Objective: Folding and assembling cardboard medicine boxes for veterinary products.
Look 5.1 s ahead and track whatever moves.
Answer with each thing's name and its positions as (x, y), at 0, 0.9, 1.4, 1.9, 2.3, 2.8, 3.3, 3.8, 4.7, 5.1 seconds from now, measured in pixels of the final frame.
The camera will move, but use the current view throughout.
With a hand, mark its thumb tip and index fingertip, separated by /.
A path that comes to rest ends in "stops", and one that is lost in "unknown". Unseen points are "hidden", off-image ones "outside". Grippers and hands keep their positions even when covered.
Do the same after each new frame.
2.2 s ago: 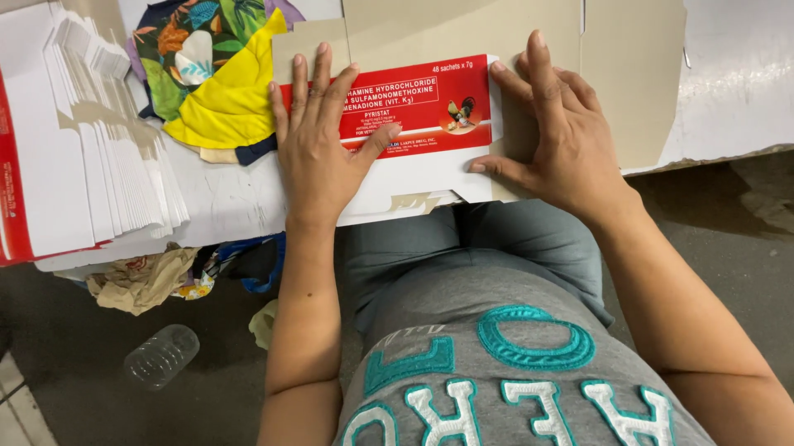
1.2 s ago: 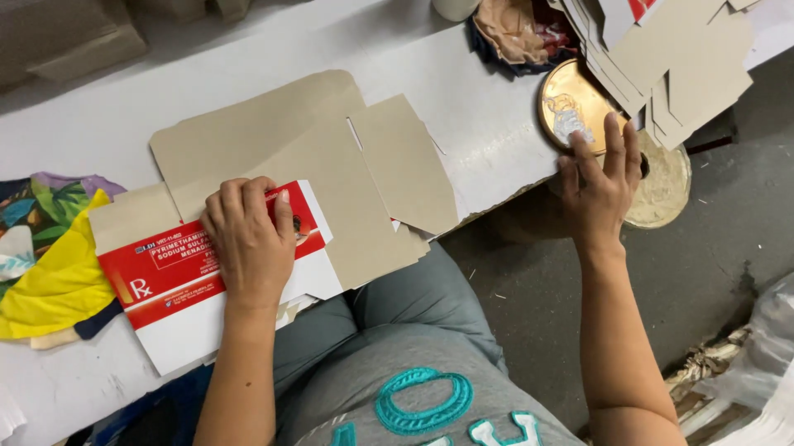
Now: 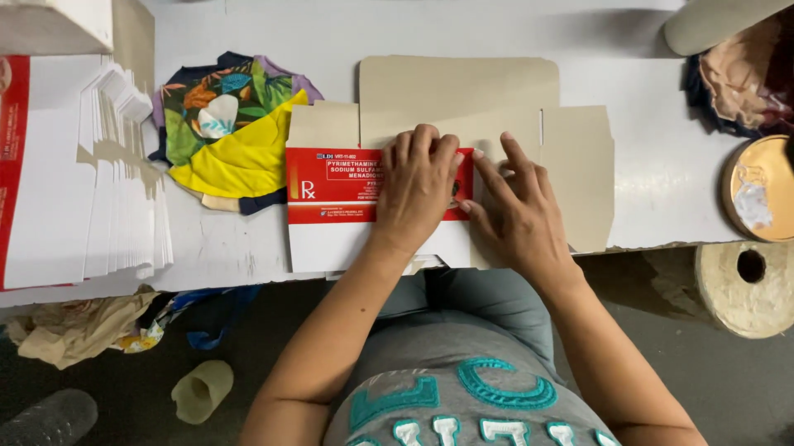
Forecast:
red and white medicine carton: (449, 171) (448, 164) (448, 164) (450, 162) (449, 162) (437, 163) (438, 156) stops
left hand: (463, 157)/(452, 145) (459, 154)/(447, 146) (456, 153)/(447, 143) (459, 153)/(448, 143) (458, 154)/(446, 141) (454, 154)/(446, 148) (457, 152)/(447, 144) (463, 146)/(447, 130) (457, 139)/(446, 122) (456, 148)/(456, 120)
right hand: (464, 204)/(477, 154) (457, 262)/(471, 209) (460, 260)/(479, 205) (469, 236)/(486, 183) (469, 202)/(479, 156) (552, 223)/(584, 155) (485, 192)/(489, 139) (448, 230)/(500, 125) (448, 224)/(497, 121) (487, 178)/(493, 120)

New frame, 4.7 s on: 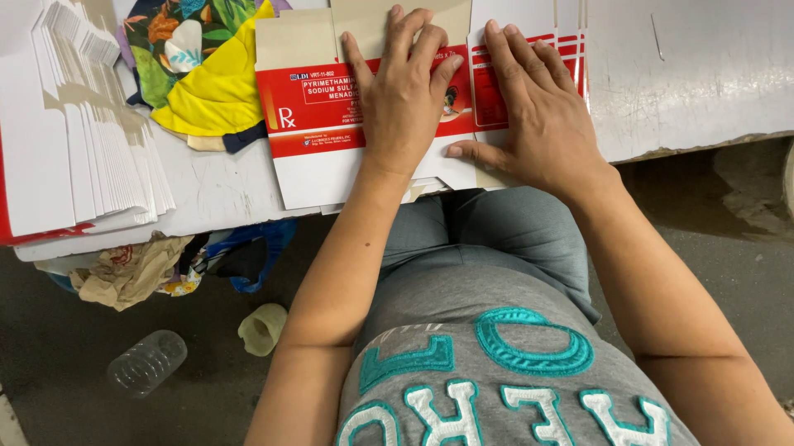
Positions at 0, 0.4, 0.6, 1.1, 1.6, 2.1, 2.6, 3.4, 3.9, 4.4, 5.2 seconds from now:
red and white medicine carton: (432, 84) (431, 83) (432, 81) (424, 106) (434, 86) (429, 77) (430, 88) (434, 94) (438, 70) (433, 69) hidden
yellow and floral round rag: (196, 64) (196, 64) (196, 64) (199, 71) (331, 78) (390, 132) (391, 210) (224, 89) stops
left hand: (458, 59)/(443, 40) (456, 71)/(454, 35) (452, 73)/(453, 34) (241, 32)/outside (373, 70)/(384, 34) (448, 121)/(454, 74) (424, 190)/(434, 184) (478, 139)/(470, 67) (490, 136)/(472, 46) (487, 124)/(463, 35) (261, 65)/(250, 14)
right hand: (448, 163)/(499, 28) (491, 104)/(495, 28) (491, 105)/(499, 30) (486, 131)/(493, 56) (479, 125)/(501, 43) (482, 121)/(502, 39) (482, 117)/(510, 35) (458, 164)/(515, 31) outside outside (441, 154)/(472, 35)

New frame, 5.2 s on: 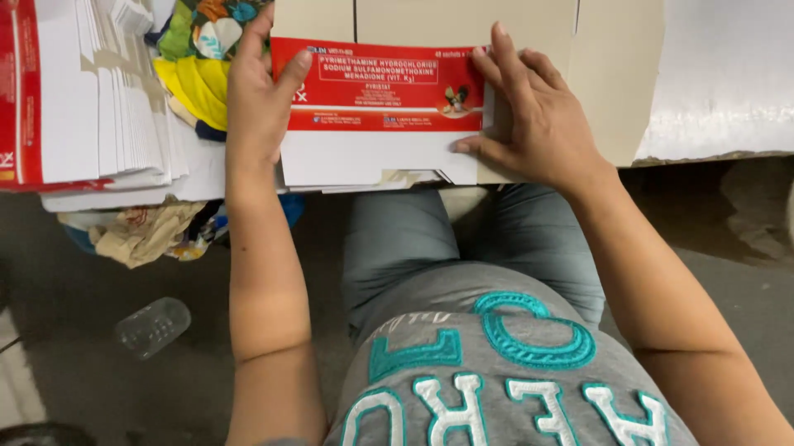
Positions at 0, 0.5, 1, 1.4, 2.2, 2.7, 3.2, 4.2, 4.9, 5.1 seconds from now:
red and white medicine carton: (462, 81) (490, 80) (524, 85) (482, 110) (492, 97) (491, 89) (486, 78) (480, 68) stops
left hand: (288, 52)/(282, 4) (324, 81)/(320, 31) (404, 100)/(392, 40) (483, 84)/(475, 68) (500, 76)/(481, 63) (506, 78)/(496, 57) (501, 75)/(495, 53) (492, 65)/(487, 48) (487, 60)/(482, 46) (486, 59)/(480, 46)
right hand: (457, 152)/(496, 33) (466, 154)/(510, 30) (500, 159)/(535, 65) (578, 159)/(625, 86) outside (686, 106)/(771, 39) (508, 123)/(519, 60) (492, 174)/(505, 111) (488, 176)/(506, 112) (487, 181)/(505, 116)

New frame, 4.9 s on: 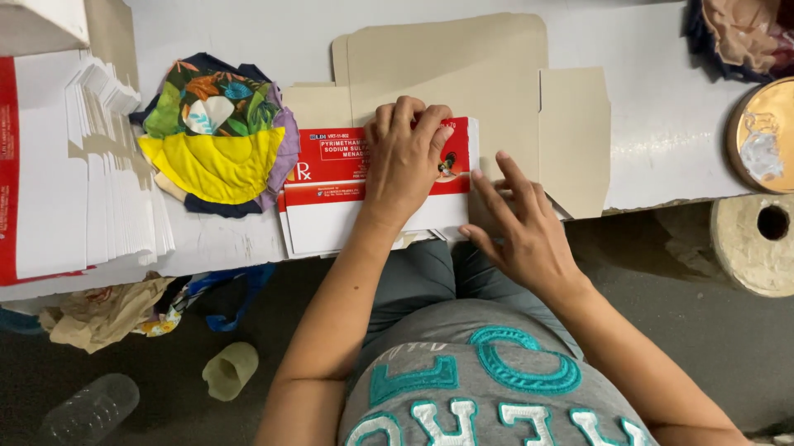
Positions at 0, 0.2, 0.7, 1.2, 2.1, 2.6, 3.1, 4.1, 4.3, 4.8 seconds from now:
red and white medicine carton: (447, 136) (446, 135) (440, 135) (435, 137) (431, 129) (443, 138) (429, 132) hidden hidden hidden
left hand: (452, 128)/(447, 115) (451, 127)/(445, 115) (447, 128)/(444, 118) (449, 134)/(444, 122) (461, 144)/(449, 108) (493, 197)/(471, 105) (485, 194)/(460, 99) (377, 139)/(358, 109) (391, 150)/(365, 111) (399, 165)/(376, 113)
right hand: (461, 231)/(474, 175) (460, 235)/(473, 178) (578, 193)/(642, 114) (489, 170)/(493, 112) (461, 195)/(492, 102) (497, 70)/outside unknown

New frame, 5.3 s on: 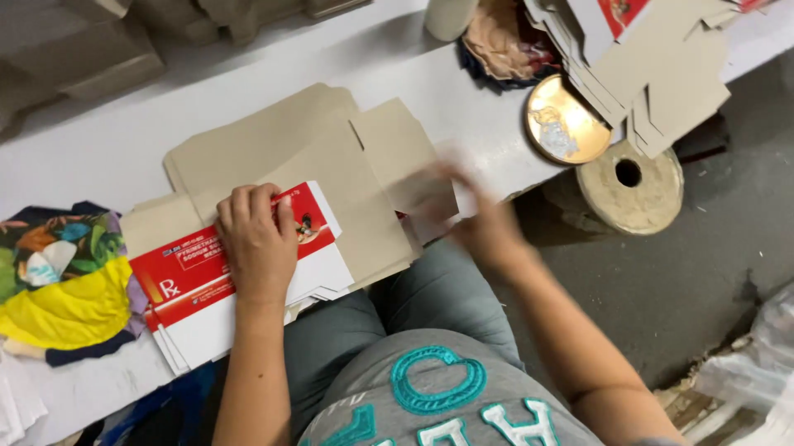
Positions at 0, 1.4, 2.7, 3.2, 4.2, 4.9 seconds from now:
red and white medicine carton: (295, 213) (286, 211) (280, 208) (281, 207) (267, 209) (266, 207)
left hand: (290, 200)/(279, 194) (301, 204)/(280, 188) (297, 204)/(282, 184) (295, 203)/(280, 186) (293, 199)/(283, 186) (310, 204)/(280, 178)
right hand: (428, 212)/(442, 167) (456, 190)/(444, 152) (325, 241)/(304, 204) (346, 277)/(325, 243) (338, 206)/(319, 157) (318, 267)/(305, 159)

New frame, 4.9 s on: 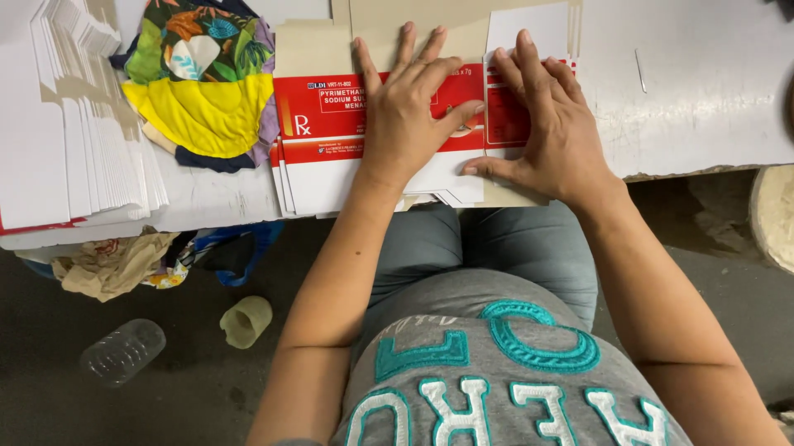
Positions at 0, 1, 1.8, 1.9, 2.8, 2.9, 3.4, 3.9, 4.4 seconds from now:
left hand: (483, 107)/(461, 63) (484, 123)/(468, 64) (508, 165)/(494, 63) (501, 157)/(484, 56) (381, 101)/(345, 54) (389, 110)/(348, 59) (408, 113)/(387, 53) (466, 89)/(457, 60) (466, 88)/(458, 57)
right hand: (464, 182)/(516, 46) (482, 155)/(523, 51) unknown

